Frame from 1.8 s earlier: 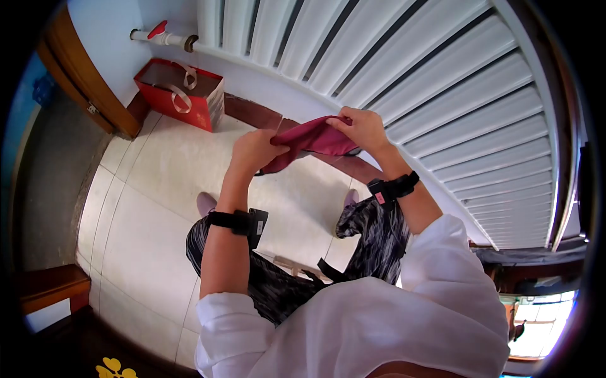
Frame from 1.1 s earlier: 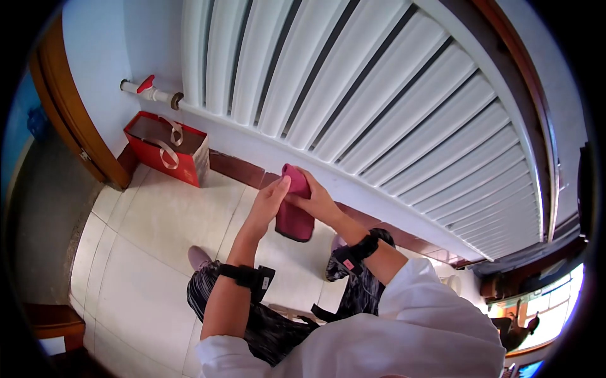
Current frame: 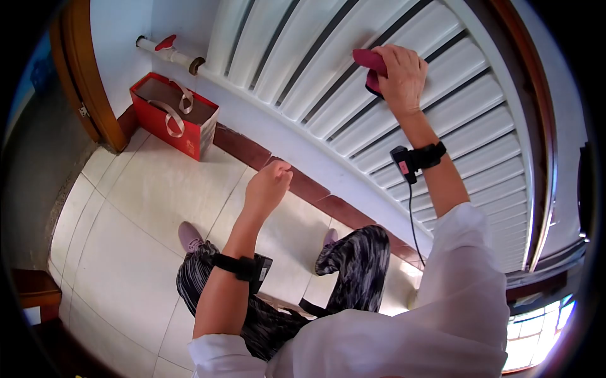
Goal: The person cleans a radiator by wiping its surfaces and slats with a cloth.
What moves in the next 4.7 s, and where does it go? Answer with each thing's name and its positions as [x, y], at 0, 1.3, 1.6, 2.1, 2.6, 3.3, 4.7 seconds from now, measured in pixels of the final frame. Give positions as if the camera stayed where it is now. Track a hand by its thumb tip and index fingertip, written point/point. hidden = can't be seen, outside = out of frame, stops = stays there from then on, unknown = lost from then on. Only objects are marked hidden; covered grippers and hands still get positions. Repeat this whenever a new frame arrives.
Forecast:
pink cleaning cloth with black trim: [372, 68] [389, 83] [330, 139] [339, 157] [353, 140] [354, 137] [321, 112]
left hand: [290, 175]/[287, 167] [381, 94]/[392, 84] [326, 143]/[331, 137] [344, 134]/[339, 130] [361, 117]/[354, 114] [361, 114]/[356, 111] [331, 89]/[317, 82]
right hand: [379, 70]/[373, 56] [311, 218]/[309, 210] [309, 223]/[309, 214] [309, 227]/[308, 223] [304, 226]/[306, 226] [299, 235]/[302, 234] [301, 230]/[299, 230]

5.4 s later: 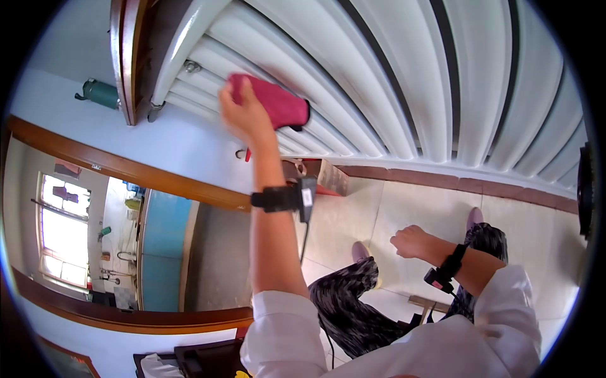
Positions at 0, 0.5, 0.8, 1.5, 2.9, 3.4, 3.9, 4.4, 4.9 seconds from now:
pink cleaning cloth with black trim: [274, 101] [264, 102] [289, 113] [263, 105] [275, 117] [288, 110] [270, 96] [288, 105] [350, 151]
left hand: [252, 82]/[241, 88] [244, 81]/[235, 87] [257, 86]/[249, 93] [241, 82]/[231, 87] [249, 86]/[240, 89] [257, 76]/[248, 79] [238, 70]/[233, 76] [263, 75]/[249, 75] [336, 134]/[327, 132]

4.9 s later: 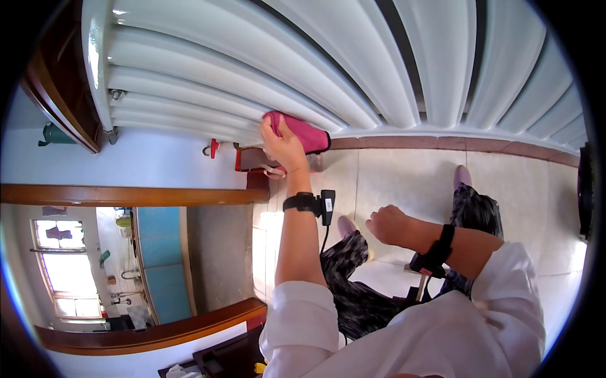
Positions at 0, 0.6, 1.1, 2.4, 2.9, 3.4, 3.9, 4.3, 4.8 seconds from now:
pink cleaning cloth with black trim: [301, 133] [297, 132] [299, 132] [318, 146] [306, 143] [324, 146] [323, 147] [330, 152] [305, 141]
left hand: [282, 118]/[272, 118] [272, 117]/[264, 118] [288, 129]/[274, 115] [317, 148]/[306, 127] [296, 140]/[278, 130] [316, 146]/[302, 131] [315, 143]/[301, 130] [319, 147]/[309, 134] [284, 135]/[280, 130]

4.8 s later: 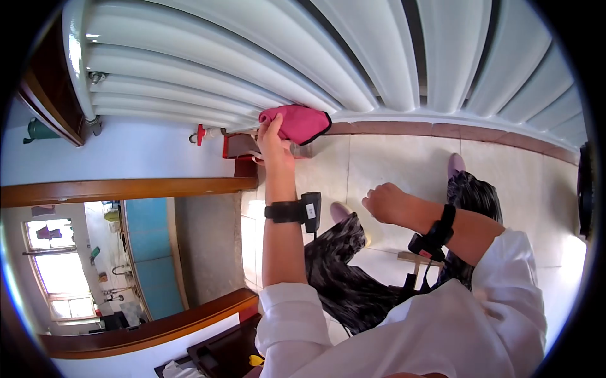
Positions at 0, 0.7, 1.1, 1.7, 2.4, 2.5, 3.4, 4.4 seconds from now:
pink cleaning cloth with black trim: [297, 124] [312, 139] [298, 172] [205, 120] [236, 128] [250, 129] [251, 133] [201, 103]
left hand: [276, 117]/[272, 113] [286, 141]/[286, 135] [283, 162]/[277, 155] [307, 185]/[300, 186] [304, 186]/[304, 187] [305, 186]/[305, 187] [309, 184]/[309, 185] [315, 185]/[315, 186]
right hand: [374, 210]/[375, 206] [337, 185]/[335, 179] [290, 166]/[292, 162] [217, 112]/[200, 123] [247, 124]/[234, 130] [260, 125]/[247, 131] [260, 129]/[246, 132] [217, 92]/[194, 109]

